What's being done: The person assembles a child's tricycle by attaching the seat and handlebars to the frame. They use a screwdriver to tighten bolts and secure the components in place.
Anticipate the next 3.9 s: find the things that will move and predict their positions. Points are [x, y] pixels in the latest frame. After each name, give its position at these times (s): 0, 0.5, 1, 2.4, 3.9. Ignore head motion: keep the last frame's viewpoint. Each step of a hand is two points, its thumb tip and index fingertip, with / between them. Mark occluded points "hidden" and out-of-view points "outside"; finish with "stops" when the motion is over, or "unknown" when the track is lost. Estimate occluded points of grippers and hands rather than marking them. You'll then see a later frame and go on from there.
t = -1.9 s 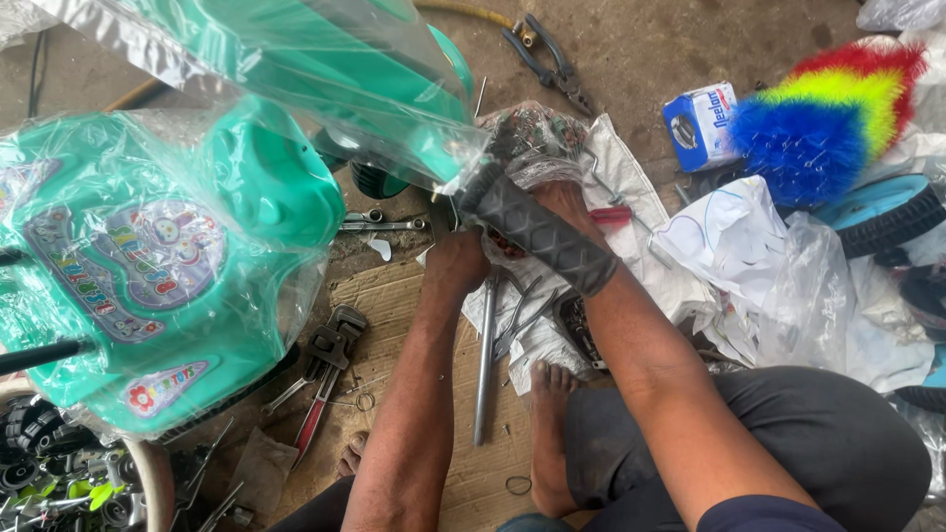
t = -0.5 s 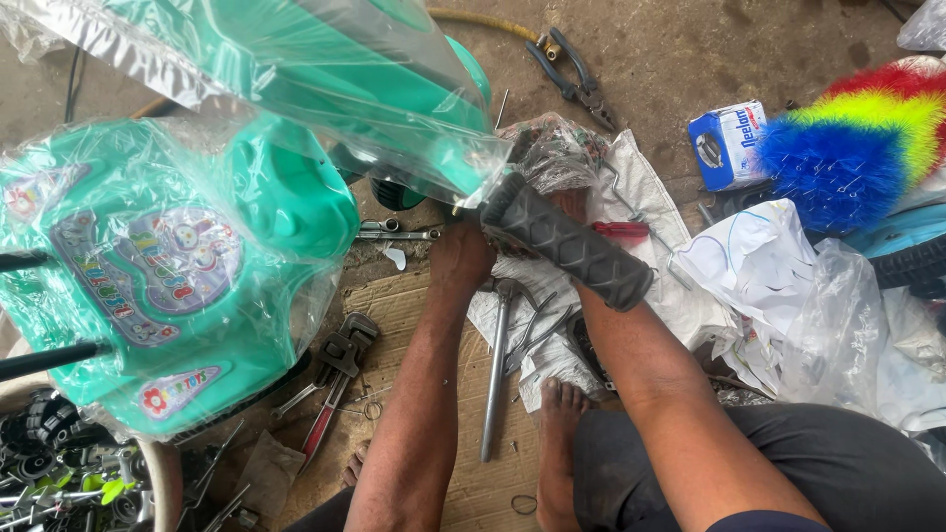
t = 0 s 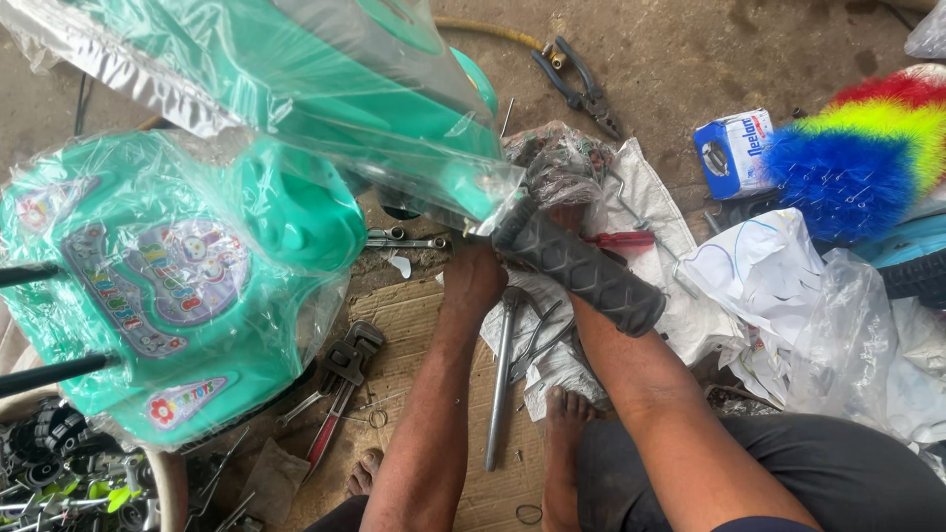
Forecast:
small metal bolt: hidden [468, 225] [403, 273] hidden [249, 202]
left hand: [491, 264]/[488, 243] [488, 263]/[486, 255] [403, 276]/[401, 266] [256, 184]/[252, 169] [225, 204]/[227, 191]
right hand: [538, 189]/[546, 186] [542, 208]/[549, 203] [438, 255]/[430, 251] [299, 222]/[311, 245] [269, 243]/[270, 249]

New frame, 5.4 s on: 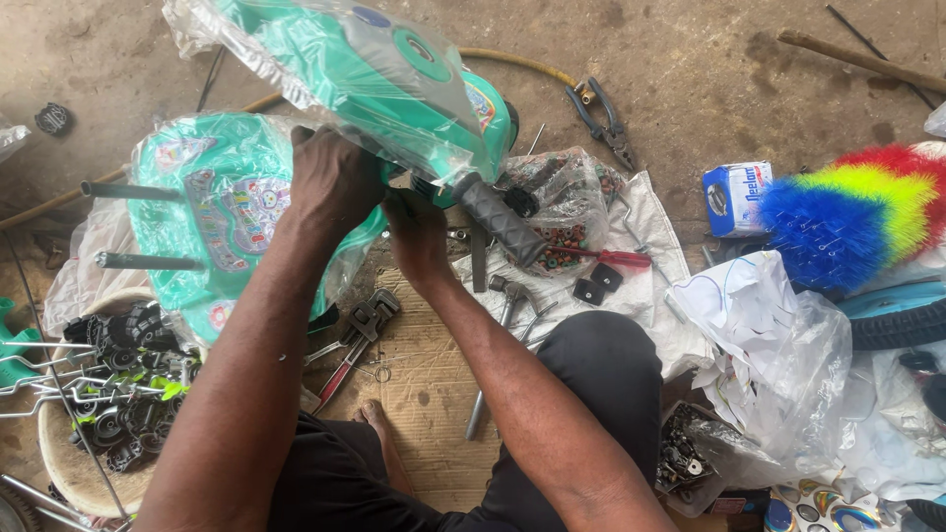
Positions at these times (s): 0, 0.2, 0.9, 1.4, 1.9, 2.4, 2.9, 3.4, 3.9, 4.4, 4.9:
teal plastic-wrapped tricycle: [352, 177] [349, 169] [339, 179] [346, 181] [353, 181] [356, 186] [346, 177] [333, 184] [317, 182] [321, 180] [322, 167]
left hand: [374, 170]/[372, 158] [371, 153]/[372, 136] [373, 166]/[363, 137] [378, 163]/[365, 134] [377, 157]/[363, 126] [373, 176]/[365, 156] [358, 171]/[317, 138] [366, 174]/[313, 140] [365, 164]/[317, 137] [355, 190]/[332, 184] [358, 202]/[384, 165]
right hand: [386, 193]/[379, 206] [380, 200]/[379, 205] [377, 208]/[365, 188] [383, 218]/[368, 203] [379, 219]/[376, 208] [389, 194]/[388, 185] [384, 185]/[398, 186] [376, 175]/[375, 151] [370, 169]/[370, 162] [398, 149]/[396, 156] [397, 152]/[397, 152]

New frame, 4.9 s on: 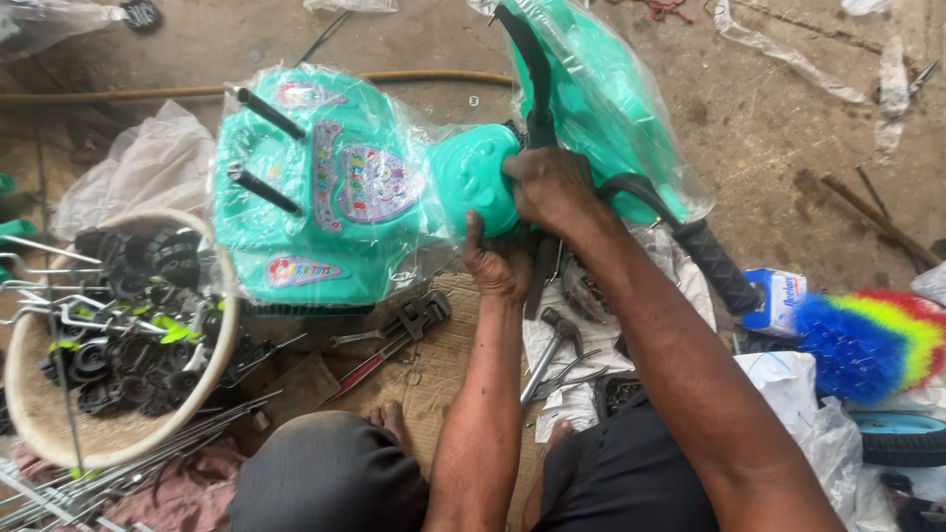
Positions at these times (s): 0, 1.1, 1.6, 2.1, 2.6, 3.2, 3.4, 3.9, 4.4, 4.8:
teal plastic-wrapped tricycle: [473, 180] [491, 186] [494, 187] [500, 184] [501, 184] [500, 186] [491, 187] [484, 198] [471, 193] [471, 188]
left hand: [466, 219]/[491, 190] [458, 233]/[494, 182] [462, 227]/[501, 176] [460, 227]/[505, 175] [450, 228]/[499, 174] [470, 232]/[504, 195] [502, 246]/[499, 254] [507, 184]/[490, 149] [488, 171]/[465, 129] [490, 172]/[473, 140]
right hand: [522, 185]/[520, 185] [535, 179]/[541, 179] [547, 173]/[538, 170] [547, 180]/[545, 179] [554, 180]/[559, 164] [551, 170]/[550, 166] [547, 166]/[544, 161] [510, 188]/[509, 186] [489, 293]/[488, 291] [485, 214]/[487, 200]

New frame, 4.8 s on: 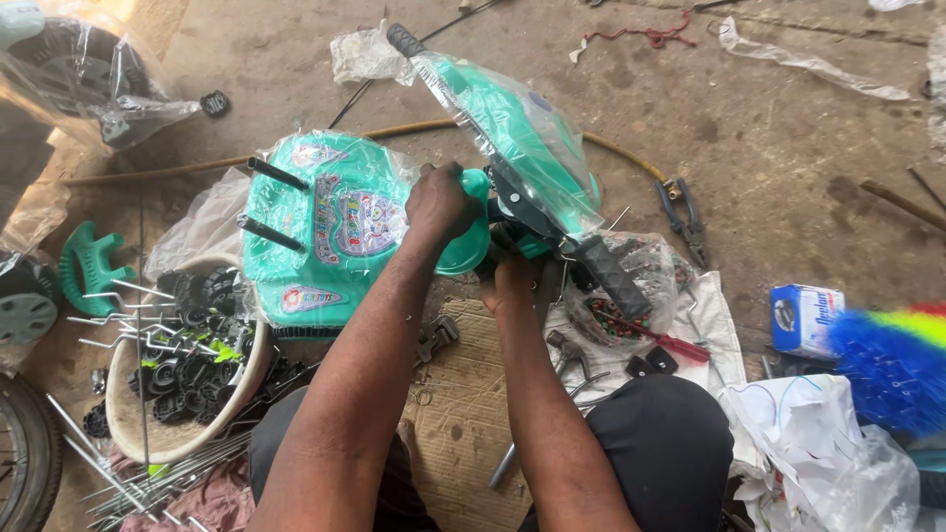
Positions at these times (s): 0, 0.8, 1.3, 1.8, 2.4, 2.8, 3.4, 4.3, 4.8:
right hand: [488, 243]/[490, 230] [507, 227]/[496, 215] [504, 228]/[494, 215] [501, 216]/[485, 206] [507, 222]/[497, 213] [507, 231]/[505, 223] [507, 233]/[498, 220] [508, 229]/[501, 226] [499, 222]/[484, 210]

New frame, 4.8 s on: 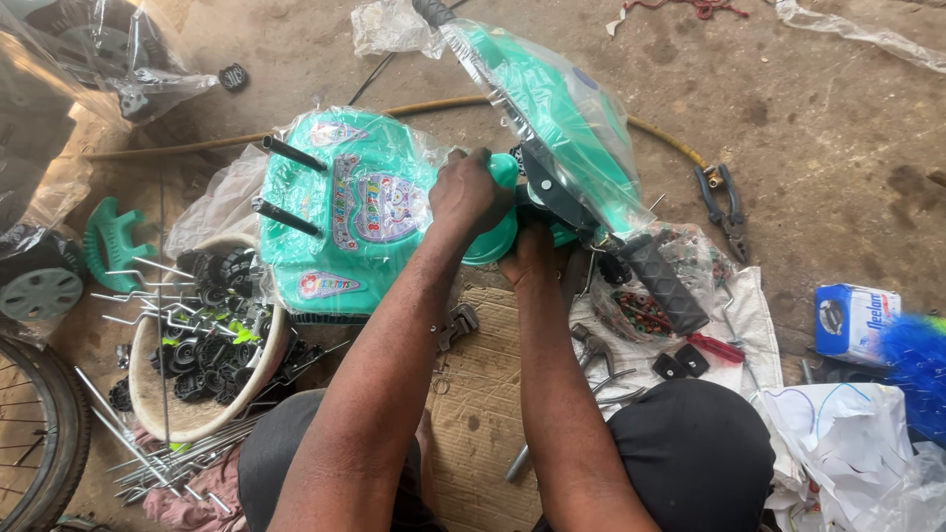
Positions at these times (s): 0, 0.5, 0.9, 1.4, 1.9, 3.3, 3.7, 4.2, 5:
teal plastic-wrapped tricycle: [482, 207] [479, 211] [480, 211] [481, 206] [485, 204] [527, 194] [554, 190] [540, 202] [556, 209]
red-handled screwdriver: [705, 343] [705, 343] [705, 343] [705, 343] [705, 343] [811, 335] hidden [238, 363] [435, 178]
left hand: [501, 189]/[487, 158] [499, 189]/[485, 158] [503, 190]/[486, 160] [509, 189]/[488, 157] [508, 192]/[491, 153] [561, 249]/[568, 245] [535, 250]/[582, 222] [524, 239]/[548, 195] [547, 240]/[574, 200]
right hand: [524, 208]/[508, 195] [523, 209]/[506, 199] [515, 213]/[502, 203] [516, 207]/[503, 197] [528, 205]/[512, 195] [845, 312]/[856, 283] [837, 340]/[859, 265] [511, 183]/[469, 139] [528, 174]/[491, 129]

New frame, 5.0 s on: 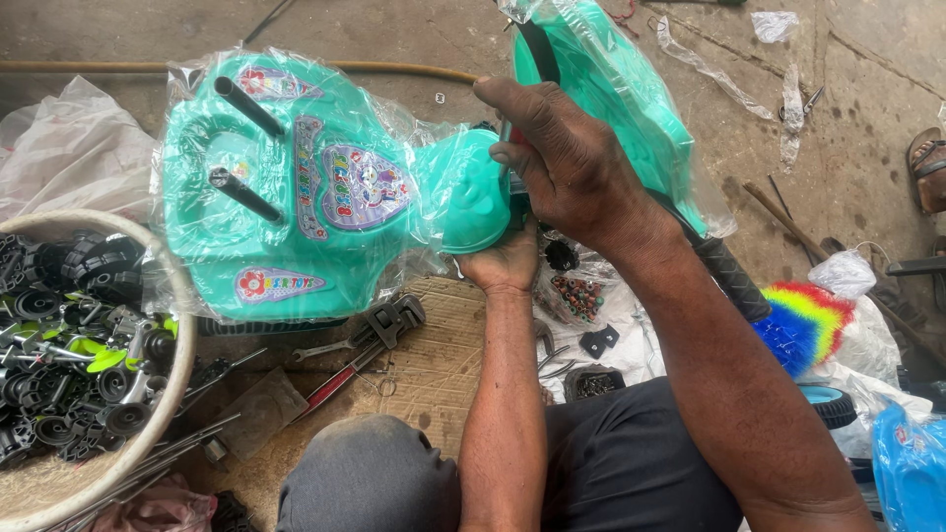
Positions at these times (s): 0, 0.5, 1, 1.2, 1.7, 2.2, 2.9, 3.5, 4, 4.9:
red-handled screwdriver: [516, 140] [513, 168] [517, 155] [487, 126] hidden hidden hidden hidden hidden [479, 105]
left hand: [446, 222]/[474, 181] [452, 215]/[473, 180] [449, 218]/[475, 179] [448, 217]/[472, 177] [454, 220]/[474, 182] [493, 199]/[515, 175] [495, 195]/[516, 171] stops
right hand: [496, 148]/[487, 87] [489, 182]/[483, 129] [474, 159]/[478, 87] [467, 138]/[459, 69] [479, 112]/[477, 49] [467, 136]/[458, 66] [470, 144]/[463, 75] [468, 135]/[458, 66] [454, 128]/[448, 62] [460, 126]/[452, 42]

